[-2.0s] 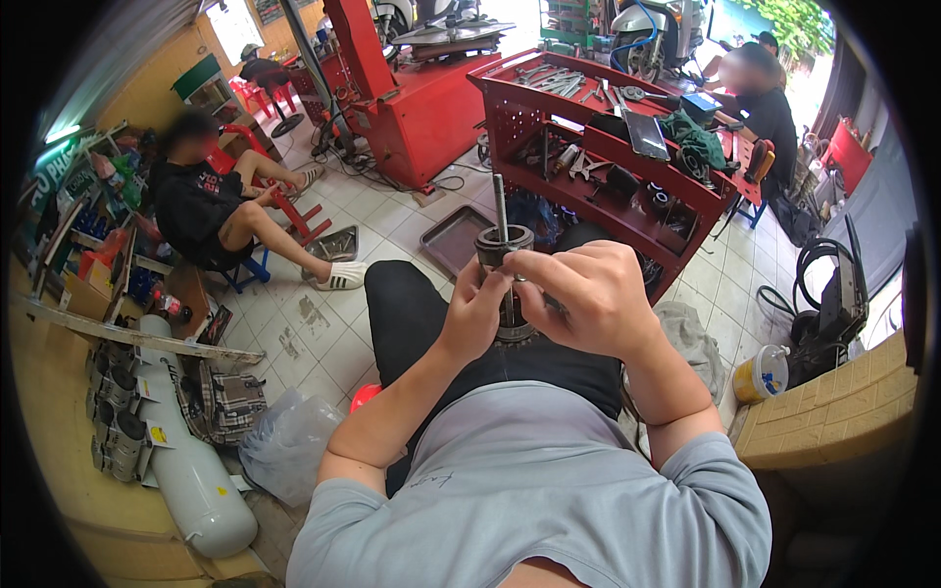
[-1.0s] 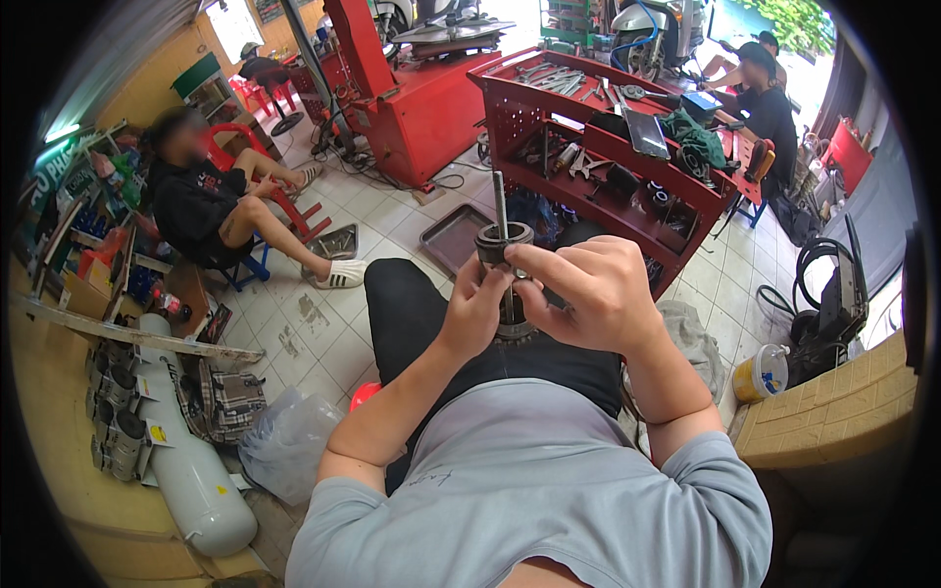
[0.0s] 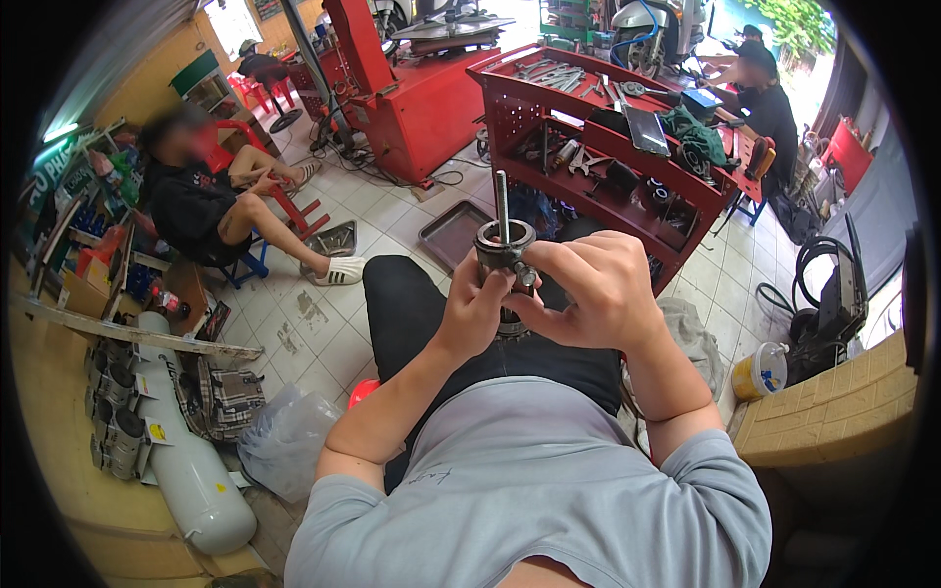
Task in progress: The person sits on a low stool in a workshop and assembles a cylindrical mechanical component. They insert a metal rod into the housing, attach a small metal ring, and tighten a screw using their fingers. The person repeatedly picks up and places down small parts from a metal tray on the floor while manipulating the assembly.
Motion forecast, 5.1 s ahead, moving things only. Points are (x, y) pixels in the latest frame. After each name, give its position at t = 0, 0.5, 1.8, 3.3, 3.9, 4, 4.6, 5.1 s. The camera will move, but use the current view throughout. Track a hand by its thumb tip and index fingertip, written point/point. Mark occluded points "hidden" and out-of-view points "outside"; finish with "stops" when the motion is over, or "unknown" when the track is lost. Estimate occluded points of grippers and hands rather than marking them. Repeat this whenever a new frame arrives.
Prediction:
cylindrical metal housing with rod and side bolts: (507, 265) (507, 264) (503, 320) (498, 282) (481, 258) (481, 257) (470, 259) (470, 260)
left hand: (504, 269)/(519, 249) (506, 265)/(519, 247) (531, 318)/(492, 284) (513, 296)/(487, 252) (480, 268)/(477, 248) (478, 266)/(477, 250) (487, 274)/(469, 258) (490, 277)/(462, 261)
right hand: (529, 283)/(540, 270) (528, 282)/(542, 270) (558, 330)/(538, 298) (512, 320)/(513, 271) (526, 305)/(532, 291) (523, 301)/(529, 283) (520, 306)/(531, 294) (514, 311)/(534, 296)

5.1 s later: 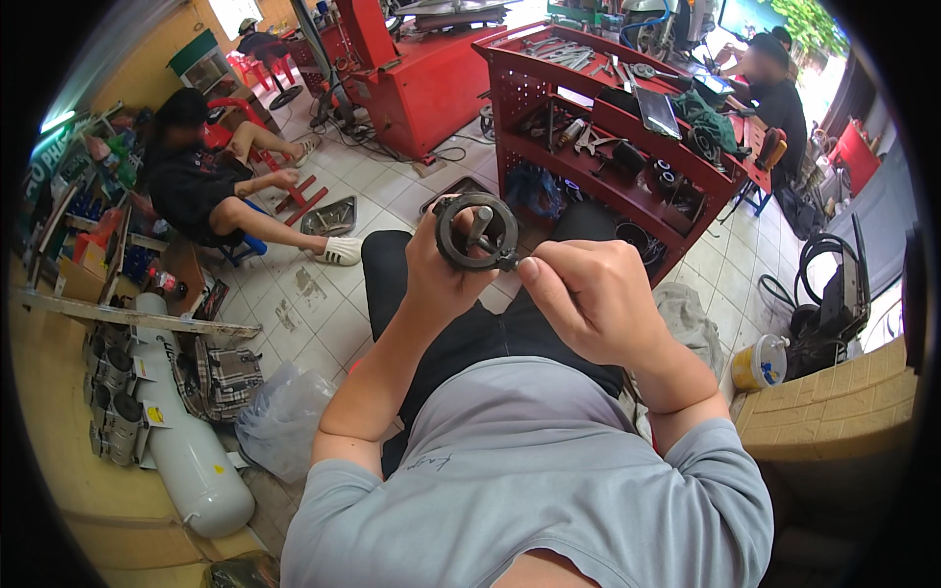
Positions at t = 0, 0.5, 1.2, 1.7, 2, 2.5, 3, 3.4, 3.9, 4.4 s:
cylindrical metal housing with rod and side bolts: (475, 234) (472, 230) (465, 226) (460, 228) (460, 230) (465, 218) (496, 226) (511, 232) (504, 258) (489, 243)
left hand: (495, 253)/(465, 235) (484, 246)/(464, 231) (476, 272)/(465, 204) (484, 280)/(460, 201) (484, 278)/(460, 205) (479, 241)/(462, 197) (473, 204)/(496, 196) (522, 241)/(525, 205) (488, 249)/(528, 243) (491, 218)/(509, 213)
right hand: (522, 288)/(543, 273) (519, 279)/(556, 279) (511, 253)/(540, 257) (515, 262)/(524, 239) (507, 259)/(526, 251) (513, 236)/(520, 227) (517, 197)/(539, 205) (548, 170)/(548, 190) (534, 182)/(534, 214) (576, 175)/(545, 149)

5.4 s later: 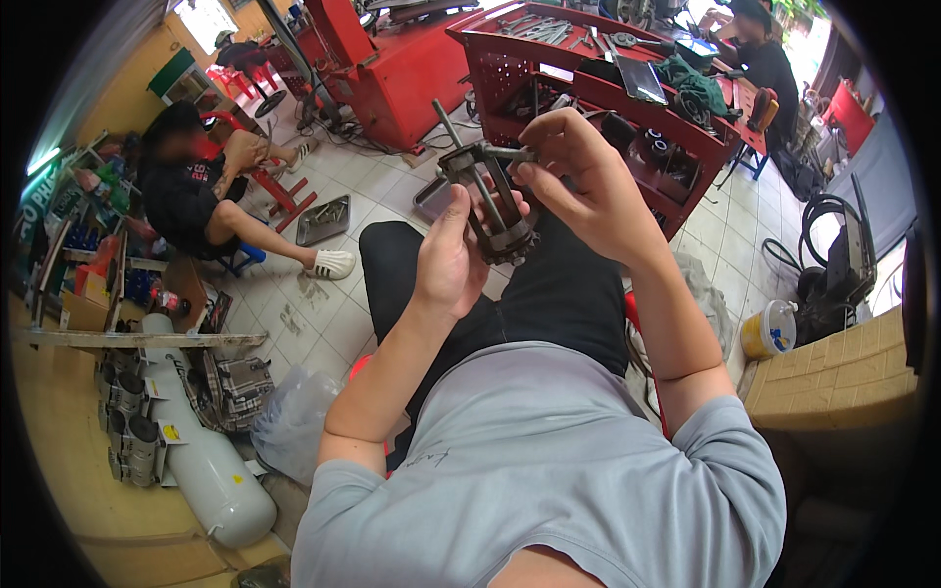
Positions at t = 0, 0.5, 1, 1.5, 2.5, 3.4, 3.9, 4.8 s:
cylindrical metal housing with rod and side bolts: (488, 203) (456, 198) (456, 201) (465, 203) (467, 201) (462, 202) (483, 200) (533, 215)
left hand: (450, 185)/(499, 179) (448, 219)/(462, 171) (442, 207)/(463, 177) (464, 213)/(470, 180) (461, 208)/(471, 181) (449, 199)/(470, 180) (494, 219)/(489, 180) (524, 266)/(516, 212)
right hand: (528, 165)/(527, 140) (544, 173)/(539, 150) (551, 154)/(542, 122) (556, 132)/(559, 165) (558, 136)/(555, 153) (539, 156)/(542, 135) (533, 155)/(550, 170) (543, 177)/(564, 177)

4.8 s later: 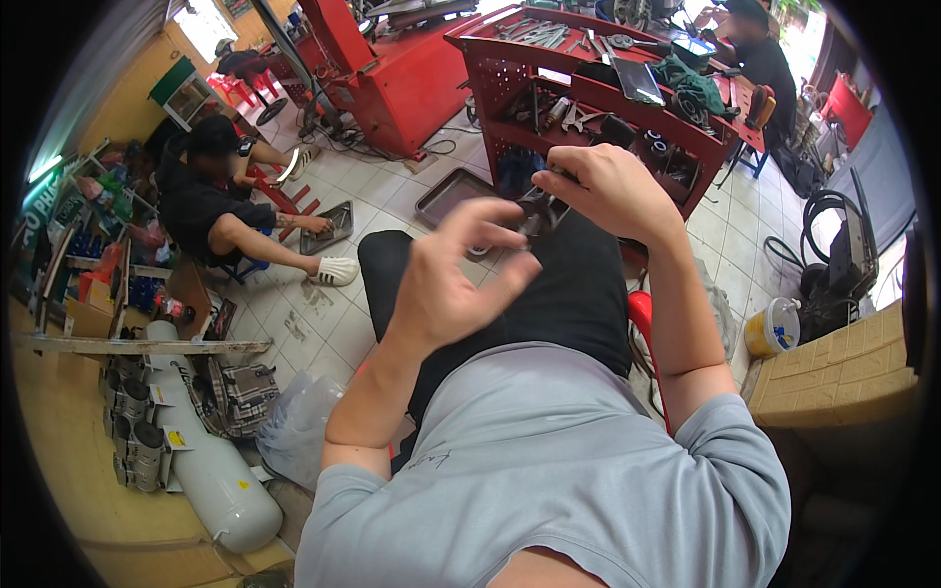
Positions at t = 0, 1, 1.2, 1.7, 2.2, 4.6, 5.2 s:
cylindrical metal housing with rod and side bolts: (532, 218) (507, 210) (534, 211) (549, 267) (538, 225) (517, 169) (539, 213)
left hand: (524, 268)/(515, 216) (433, 178)/(430, 161) (425, 176)/(426, 161) (406, 172)/(414, 157) (413, 174)/(421, 159) unknown
right hand: (541, 180)/(563, 180) (526, 175)/(542, 170) (522, 166)/(546, 166) (536, 229)/(551, 223) (543, 208)/(556, 205) (543, 144)/(561, 146) (541, 185)/(555, 181)

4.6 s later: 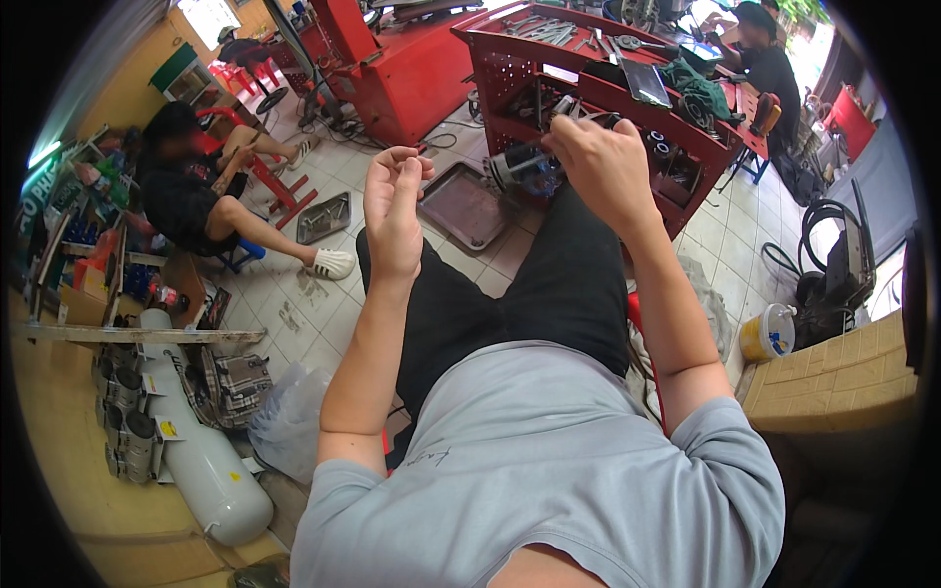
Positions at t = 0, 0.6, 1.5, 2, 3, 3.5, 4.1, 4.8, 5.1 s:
cylindrical metal housing with rod and side bolts: (523, 165) (544, 209) (541, 195) (519, 237) (462, 208) (464, 211) (563, 301) (492, 227) (497, 236)
right hand: (551, 140)/(569, 143) (548, 181)/(562, 178) (540, 146)/(562, 144) (521, 190)/(543, 190) (552, 170)/(542, 161) (592, 143)/(562, 176) (630, 109)/(586, 125) (556, 155)/(531, 148) (545, 204)/(513, 170)

